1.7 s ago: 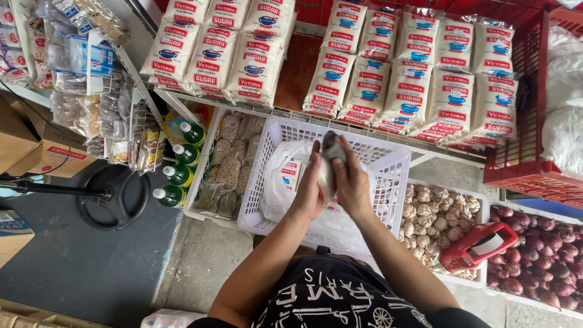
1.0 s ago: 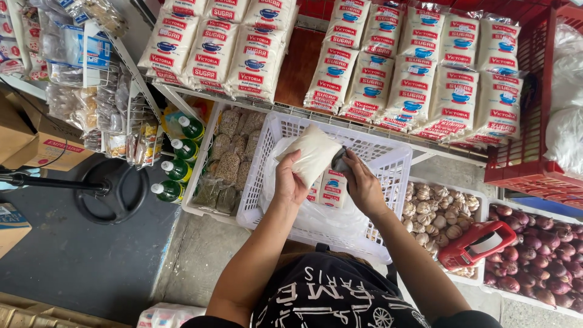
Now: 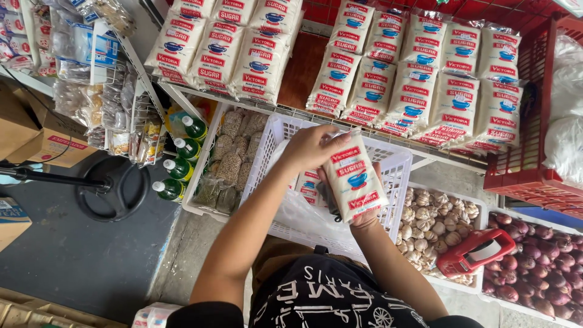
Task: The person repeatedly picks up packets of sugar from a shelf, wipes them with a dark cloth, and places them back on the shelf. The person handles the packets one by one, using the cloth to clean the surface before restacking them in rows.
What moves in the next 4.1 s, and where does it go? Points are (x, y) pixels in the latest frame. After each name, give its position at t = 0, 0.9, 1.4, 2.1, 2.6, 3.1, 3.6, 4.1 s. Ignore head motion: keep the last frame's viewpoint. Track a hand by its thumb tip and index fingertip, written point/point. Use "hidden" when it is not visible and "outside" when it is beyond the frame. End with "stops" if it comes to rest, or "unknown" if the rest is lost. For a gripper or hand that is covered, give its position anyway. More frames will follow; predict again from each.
Victoria sugar packet: (353, 176) (337, 164) (330, 163) (344, 176) (364, 158) (386, 114) (387, 61) (391, 53)
left hand: (348, 134)/(335, 125) (310, 135)/(320, 149) (323, 161)/(325, 153) (342, 179)/(333, 157) (354, 175)/(348, 140) (374, 125)/(375, 84) (379, 72)/(378, 35) (386, 61)/(381, 32)
right hand: (379, 163)/(342, 148) (351, 171)/(351, 155) (348, 189)/(353, 169) (359, 162)/(353, 155) (381, 138)/(374, 133) (410, 89)/(403, 84) (398, 125)/(413, 91) (399, 127)/(415, 91)

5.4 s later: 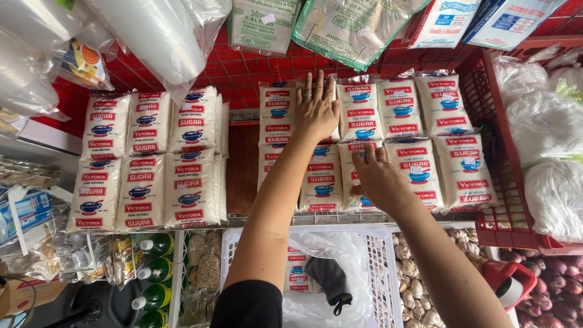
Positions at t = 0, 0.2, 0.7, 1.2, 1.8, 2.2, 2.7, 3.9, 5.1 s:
dark grey cloth: (328, 279) (328, 279) (328, 279) (319, 262) (341, 264) (322, 260) (324, 265) (326, 206) (285, 284)
Victoria sugar packet: (319, 109) (319, 112) (297, 125) stops
Victoria sugar packet: (262, 272) (262, 272) (262, 272) (275, 261) (285, 253) (285, 258) (276, 279) outside (295, 325)
left hand: (337, 100)/(330, 75) (344, 110)/(338, 87) (331, 237)/(334, 225) (298, 270)/(298, 254) (286, 246)/(290, 237) (288, 250)/(292, 243) (286, 291)/(291, 276) outside/(300, 297) (275, 286)/(293, 253)
right hand: (352, 196)/(358, 151) (352, 195)/(357, 151) (349, 192)/(350, 162) (319, 270)/(313, 264) (312, 268)/(305, 259) (323, 278)/(319, 246) (324, 277)/(324, 253) (340, 214)/(329, 202) (283, 310)/(281, 269)

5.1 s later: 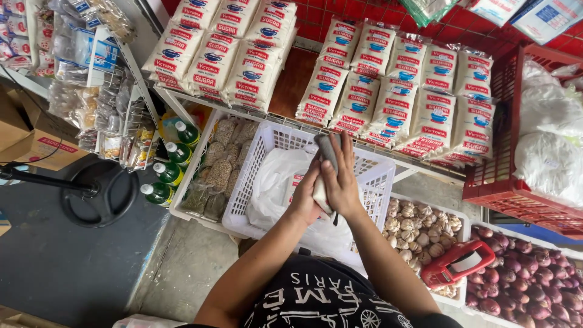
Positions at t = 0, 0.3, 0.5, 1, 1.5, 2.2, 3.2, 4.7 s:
dark grey cloth: (327, 153) (344, 156) (374, 158) (368, 156) (382, 164) stops
Victoria sugar packet: (322, 190) (331, 188) (326, 184) (319, 187) (318, 175) (299, 182) (299, 159) (343, 55)
left hand: (312, 162)/(328, 150) (319, 174)/(333, 163) (305, 174)/(335, 173) (299, 179)/(320, 173) (300, 163)/(325, 160) (310, 152)/(298, 151) (293, 181)/(303, 158) (336, 58)/(334, 47)
right hand: (325, 163)/(330, 137) (358, 152)/(348, 153) (369, 163)/(381, 147) (357, 170)/(364, 148) (331, 176)/(335, 151) (343, 183)/(302, 162) (291, 154)/(302, 139) (390, 115)/(399, 104)

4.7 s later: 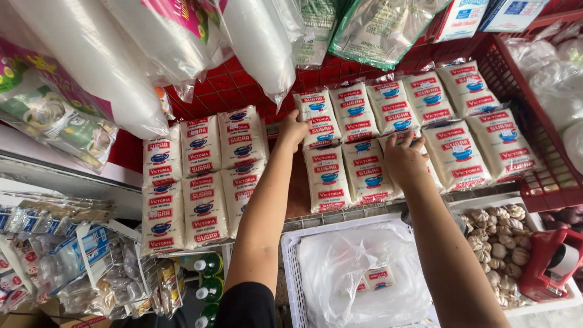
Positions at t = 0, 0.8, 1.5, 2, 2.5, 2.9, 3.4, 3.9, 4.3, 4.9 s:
dark grey cloth: (407, 219) (407, 219) (407, 219) (407, 219) (407, 219) (407, 219) (409, 201) (307, 292) (368, 216) (365, 274)
Victoria sugar packet: (361, 285) hidden hidden (343, 271) (344, 271) (360, 264) (321, 265) (338, 247) (338, 291) (328, 280)
left hand: (311, 121)/(303, 110) (338, 121)/(325, 98) (373, 266)/(378, 264) (338, 250)/(338, 243) (342, 263)/(338, 248) (356, 287)/(353, 267) (303, 267)/(310, 248) (291, 266)/(325, 240) (316, 283)/(335, 253) (310, 254)/(312, 232)
right hand: (392, 152)/(395, 135) (390, 156)/(394, 135) (395, 242)/(390, 239) (399, 282)/(389, 268) (395, 272)/(387, 261) (401, 246)/(403, 236) (413, 212)/(422, 194) (306, 305)/(312, 264) (369, 216)/(368, 217) (343, 276)/(356, 250)

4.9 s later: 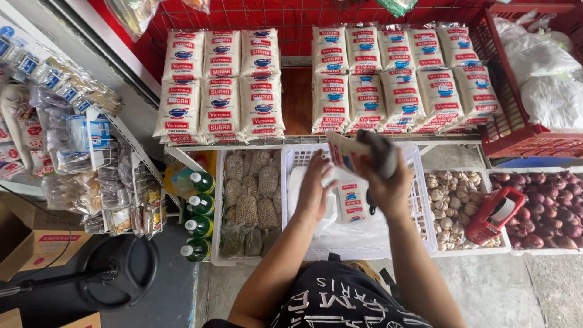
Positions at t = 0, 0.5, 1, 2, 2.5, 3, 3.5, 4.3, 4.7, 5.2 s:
dark grey cloth: (379, 152) (317, 167) (356, 141) (370, 179) (336, 195) (365, 176) (388, 159) (393, 168) (388, 170) (386, 173)
Victoria sugar packet: (348, 153) (330, 156) (333, 173) (340, 171) (363, 142) (339, 178) (341, 142) (364, 100) (368, 92) (368, 90)
left hand: (321, 160)/(321, 151) (304, 161)/(328, 147) (312, 162)/(332, 145) (347, 164)/(345, 149) (362, 141)/(340, 128) (333, 194)/(323, 165) (336, 157)/(327, 134) (359, 110)/(347, 93) (364, 104)/(349, 88) (379, 101)/(364, 78)
right hand: (357, 161)/(372, 138) (313, 186)/(319, 146) (356, 142)/(351, 135) (365, 183)/(358, 170) (361, 175)/(333, 170) (349, 171)/(347, 165) (383, 152)/(385, 146) (389, 161)/(391, 158) (385, 163)/(386, 161) (383, 165)/(386, 160)

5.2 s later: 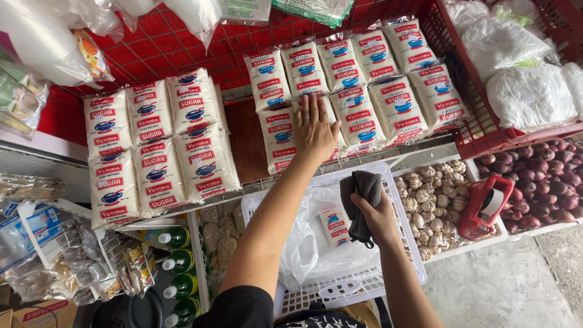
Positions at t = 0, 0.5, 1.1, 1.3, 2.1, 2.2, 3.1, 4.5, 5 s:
dark grey cloth: (361, 201) (362, 202) (366, 202) (374, 209) (361, 224) (360, 224) (374, 207) (351, 238) (370, 234)
Victoria sugar packet: (335, 226) (335, 226) (335, 226) (335, 226) (333, 225) (333, 224) (340, 231) (345, 219) (360, 215)
left hand: (339, 120)/(319, 96) (372, 121)/(355, 92) (379, 127)/(370, 98) (370, 179)/(377, 169) (323, 217)/(326, 210) (322, 215)/(325, 207) (334, 230)/(333, 226) (319, 227)/(332, 205) (357, 285)/(343, 226)
right hand: (355, 196)/(359, 186) (357, 197)/(361, 188) (360, 197)/(364, 190) (370, 201)/(373, 193) (358, 220)/(362, 213) (357, 220)/(362, 212) (368, 209)/(380, 197) (383, 218)/(353, 196) (400, 214)/(368, 180)

